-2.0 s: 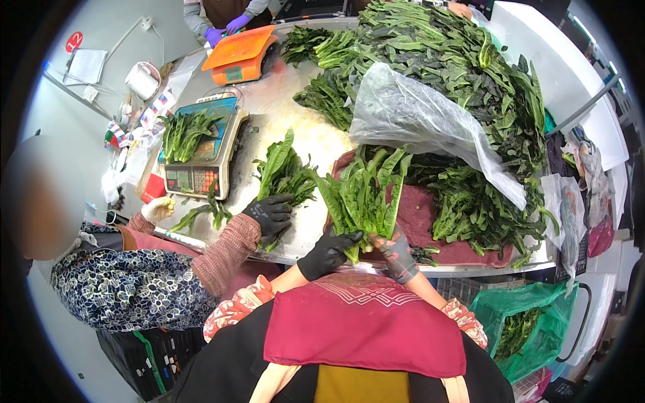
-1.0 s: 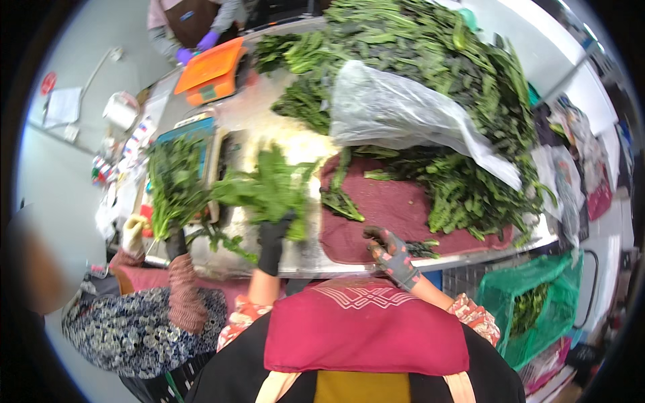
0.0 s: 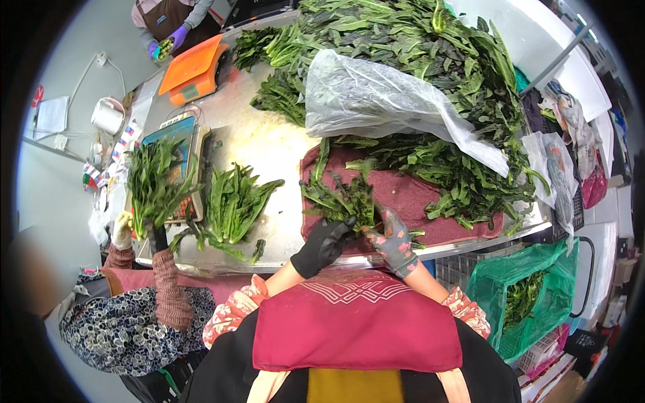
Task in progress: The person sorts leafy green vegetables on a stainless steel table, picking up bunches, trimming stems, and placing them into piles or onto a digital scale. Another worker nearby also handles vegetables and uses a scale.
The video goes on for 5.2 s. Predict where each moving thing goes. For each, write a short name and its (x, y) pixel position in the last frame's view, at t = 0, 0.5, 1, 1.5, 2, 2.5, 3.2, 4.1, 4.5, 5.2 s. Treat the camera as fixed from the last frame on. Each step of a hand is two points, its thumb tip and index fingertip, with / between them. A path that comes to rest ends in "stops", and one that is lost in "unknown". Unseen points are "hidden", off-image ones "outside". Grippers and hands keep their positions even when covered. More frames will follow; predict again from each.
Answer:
small bunch of dark leafy greens: (345, 199) (262, 182) (255, 200) hidden hidden hidden hidden hidden hidden hidden
small lettuce sprig: (322, 194) (322, 194) (322, 190) (262, 201) (199, 201) hidden hidden hidden hidden hidden
large bunch of long-leaf lettuce: hidden hidden hidden hidden hidden hidden (394, 160) (326, 193) (320, 198) (304, 189)
left hand: (354, 236)/(360, 215) (263, 198)/(265, 192) (241, 204)/(221, 192) (283, 216)/(282, 206) (227, 211)/(212, 208) (240, 210)/(208, 197) (293, 217)/(281, 197) (316, 200)/(328, 193) (324, 198)/(333, 187) (306, 176)/(284, 159)
right hand: (372, 228)/(372, 214) (386, 225)/(388, 210) (347, 205)/(350, 200) (346, 227)/(341, 218) (350, 233)/(344, 227) (413, 176)/(428, 154) (419, 168)/(414, 148) (352, 213)/(365, 175) (354, 214)/(366, 174) (412, 185)/(398, 171)

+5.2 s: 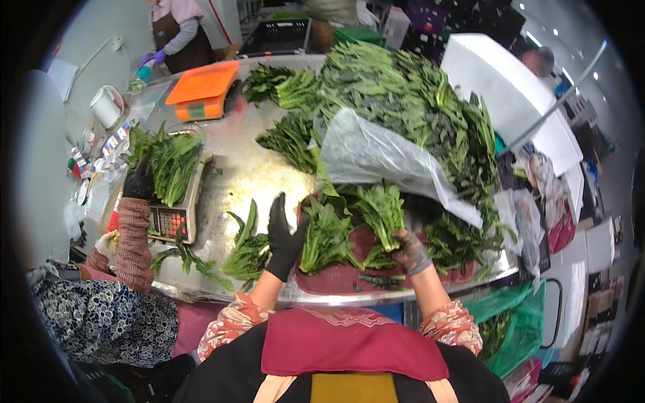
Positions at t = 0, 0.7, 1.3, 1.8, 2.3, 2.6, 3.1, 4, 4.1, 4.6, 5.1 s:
bunch of pale-stemmed lettuce: (382, 213) (349, 240) (378, 233) (331, 229) (253, 192) (232, 199) (217, 209) stops
left hand: (305, 219)/(286, 200) (328, 247)/(345, 240) (335, 257)/(343, 237) (324, 262)/(316, 237) (270, 212)/(261, 195) (234, 219)/(209, 198) (311, 259)/(302, 239) (312, 260)/(315, 245) (315, 262)/(317, 247) (318, 263)/(324, 247) (317, 279)/(329, 260)
right hand: (401, 234)/(387, 221) (368, 255)/(355, 252) (395, 248)/(356, 243) (355, 259)/(339, 253) (337, 271)/(332, 260) (362, 269)/(356, 262) (335, 275)/(331, 263) (331, 275)/(337, 270) (332, 272)/(338, 269) (356, 257)/(343, 256) (338, 271)/(338, 257)

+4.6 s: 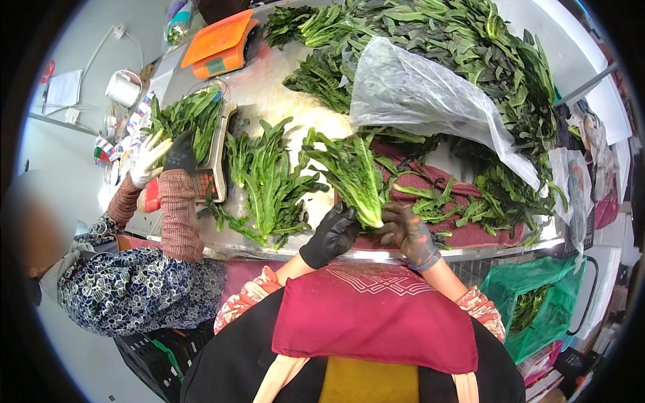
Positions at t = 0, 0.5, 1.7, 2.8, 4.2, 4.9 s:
large bunch of long-leaf lettuce: (355, 178) (349, 183) (345, 187) (371, 200) (348, 200) (343, 210)
long-leaf lettuce stalk: (270, 188) (270, 188) (270, 188) (270, 188) (270, 188) (287, 196)
left hand: (355, 215)/(363, 196) (355, 232)/(368, 211) (366, 225)/(362, 196) (245, 220)/(225, 208) (275, 210)/(250, 198) (285, 215)/(277, 203)
right hand: (399, 209)/(386, 205) (378, 223)/(380, 207) (369, 238)/(368, 220) (377, 229)/(369, 221) (373, 210)/(361, 212) (368, 222)/(352, 217)

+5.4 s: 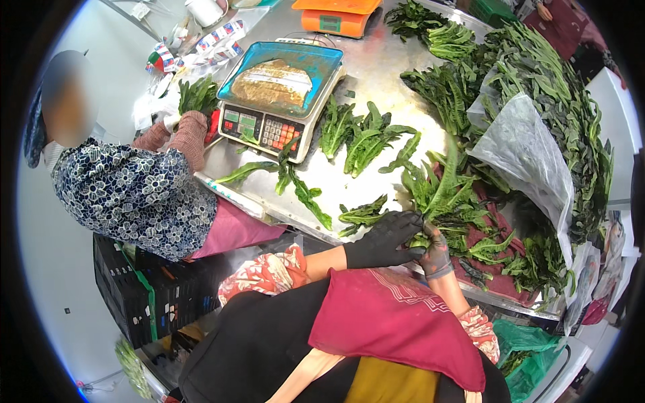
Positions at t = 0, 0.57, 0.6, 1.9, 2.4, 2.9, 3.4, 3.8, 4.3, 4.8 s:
large bunch of long-leaf lettuce: (438, 199) (436, 208) (436, 208) (424, 212) (426, 216) (418, 188) (443, 206) (470, 212) (448, 209) (448, 212)
small dark lettuce sprig: hidden hidden hidden (347, 152) (347, 132) (380, 196) (384, 205) (392, 203) (392, 203) hidden
left hand: (416, 252)/(424, 223) (353, 173)/(345, 147) (353, 172)/(346, 147) (330, 147)/(328, 141) (331, 143)/(330, 138) (368, 199)/(366, 192) (368, 208)/(366, 194) (381, 222)/(390, 203) (377, 216)/(386, 202) (372, 188)/(387, 180)
right hand: (429, 227)/(418, 218) (431, 238)/(418, 224) (431, 238)/(417, 225) (426, 238)/(406, 225) (429, 242)/(409, 228) (417, 214)/(399, 201) (449, 226)/(429, 209) (477, 244)/(459, 219) (461, 240)/(429, 211) (464, 243)/(426, 213)

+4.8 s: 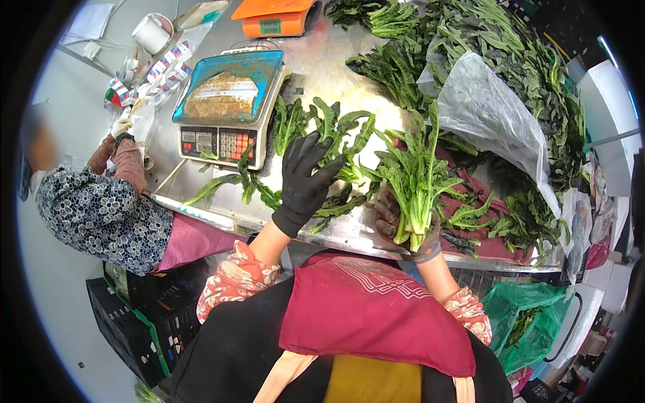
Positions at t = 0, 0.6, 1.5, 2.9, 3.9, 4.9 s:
bunch of pale-stemmed lettuce: (314, 125) (314, 125) (314, 125) (302, 111) hidden hidden
large bunch of long-leaf lettuce: (415, 183) (410, 180) (453, 166) (452, 182) (345, 158) (333, 147)
left hand: (331, 174)/(343, 162) (362, 194)/(369, 174) (362, 223)/(364, 214) (309, 144)/(294, 136) (324, 202)/(313, 158) (311, 186)/(321, 164)
right hand: (439, 210)/(393, 190) (422, 213)/(393, 191) (457, 194)/(429, 160) (455, 214)/(439, 194) (350, 184)/(339, 176) (339, 185)/(332, 182)

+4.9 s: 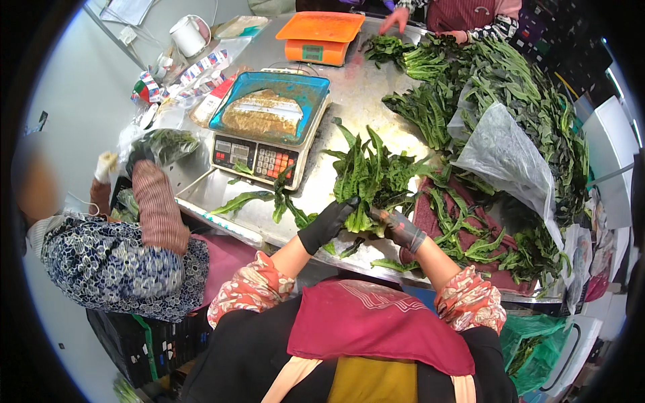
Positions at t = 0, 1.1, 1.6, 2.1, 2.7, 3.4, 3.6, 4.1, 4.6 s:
large bunch of long-leaf lettuce: (371, 181) (371, 178) (327, 134) (246, 74) (260, 92) (268, 92) stops
left hand: (347, 218)/(362, 199) (376, 224)/(380, 212) (313, 158)/(344, 155) (250, 106)/(248, 98) (239, 103)/(231, 86) (246, 96)/(233, 87) (272, 126)/(265, 112) (292, 96)/(280, 75) (421, 240)/(421, 232)
right hand: (374, 218)/(364, 214) (363, 232)/(365, 210) (365, 168)/(357, 158) (407, 193)/(396, 191) (414, 227)/(410, 222) (413, 245)/(409, 234) (411, 247)/(406, 237) (413, 265)/(412, 255) (445, 245)/(456, 232)

